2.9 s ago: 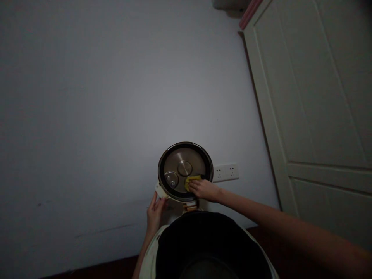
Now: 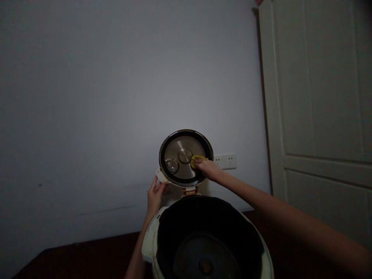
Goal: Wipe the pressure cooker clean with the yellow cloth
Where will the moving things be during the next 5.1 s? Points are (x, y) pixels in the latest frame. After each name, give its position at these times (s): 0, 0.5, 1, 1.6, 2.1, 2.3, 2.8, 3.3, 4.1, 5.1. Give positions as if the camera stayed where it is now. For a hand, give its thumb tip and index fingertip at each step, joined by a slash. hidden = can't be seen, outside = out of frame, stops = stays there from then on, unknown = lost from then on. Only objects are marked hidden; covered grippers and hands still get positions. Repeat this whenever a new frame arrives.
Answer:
yellow cloth: hidden (179, 154) (192, 165) (187, 161) (183, 145) (177, 146) (183, 141) (195, 167) (193, 167) (179, 142)

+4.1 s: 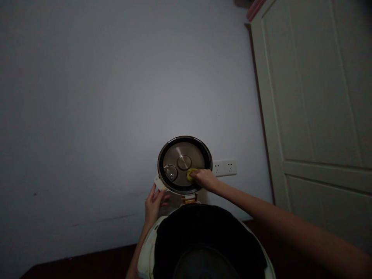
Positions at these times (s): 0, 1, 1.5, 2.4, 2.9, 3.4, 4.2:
yellow cloth: (192, 174) (178, 148) (193, 166) (176, 162) (177, 167) (174, 173) (185, 180)
right hand: (195, 178)/(191, 178) (179, 155)/(174, 154) (194, 172)/(189, 169) (177, 172)/(172, 168) (178, 178)/(171, 171) (176, 179)/(170, 178) (186, 185)/(183, 184)

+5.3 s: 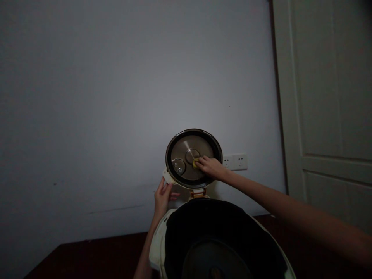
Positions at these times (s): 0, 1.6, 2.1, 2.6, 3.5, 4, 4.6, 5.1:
yellow cloth: (198, 162) (190, 139) (189, 139) (199, 165) (196, 163) (181, 145) (196, 170) (197, 153)
right hand: (202, 168)/(196, 164) (191, 143)/(187, 140) (190, 149)/(182, 144) (201, 174)/(192, 168) (199, 172)/(189, 168) (183, 154)/(174, 151) (200, 178)/(190, 173) (203, 162)/(192, 153)

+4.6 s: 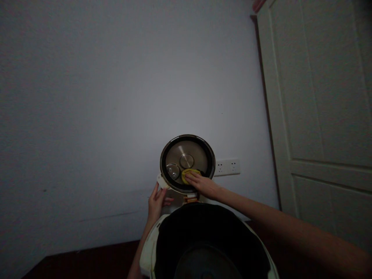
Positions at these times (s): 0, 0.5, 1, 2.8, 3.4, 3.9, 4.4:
yellow cloth: (190, 175) (192, 159) (176, 160) (177, 172) (189, 178) (201, 159) (174, 158)
right hand: (194, 184)/(184, 179) (197, 167)/(187, 158) (180, 169)/(170, 163) (178, 181)/(171, 177) (192, 186)/(181, 185) (202, 165)/(195, 161) (177, 166)/(168, 162)

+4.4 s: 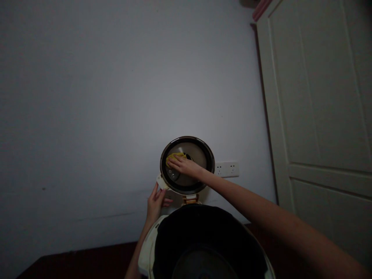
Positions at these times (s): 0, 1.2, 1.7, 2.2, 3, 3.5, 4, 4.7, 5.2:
yellow cloth: (174, 159) (181, 156) (189, 150) (187, 165) (195, 163) (193, 162) (186, 178) (193, 156) (175, 156)
right hand: (177, 167)/(168, 163) (183, 165)/(175, 157) (191, 156)/(183, 148) (191, 173)/(179, 167) (202, 175)/(188, 163) (198, 172)/(186, 162) (188, 186)/(179, 186) (195, 163)/(187, 155) (176, 166)/(168, 162)

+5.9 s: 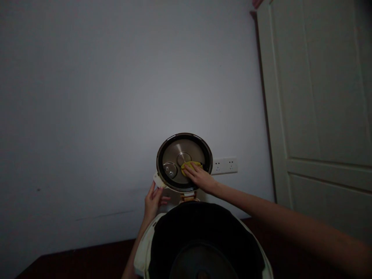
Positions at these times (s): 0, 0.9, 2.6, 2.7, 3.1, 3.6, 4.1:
yellow cloth: (190, 168) (172, 157) (191, 150) (184, 146) (172, 161) (186, 164) (166, 154)
left hand: (164, 187)/(154, 179) (163, 188)/(153, 180) (164, 187)/(154, 180) (164, 187)/(155, 180) (164, 187)/(155, 180) (157, 185)/(156, 179) (154, 174)/(156, 171)
right hand: (193, 177)/(182, 171) (175, 166)/(167, 163) (195, 157)/(185, 149) (189, 154)/(179, 146) (178, 169)/(167, 165) (197, 173)/(181, 166) (171, 164)/(162, 161)

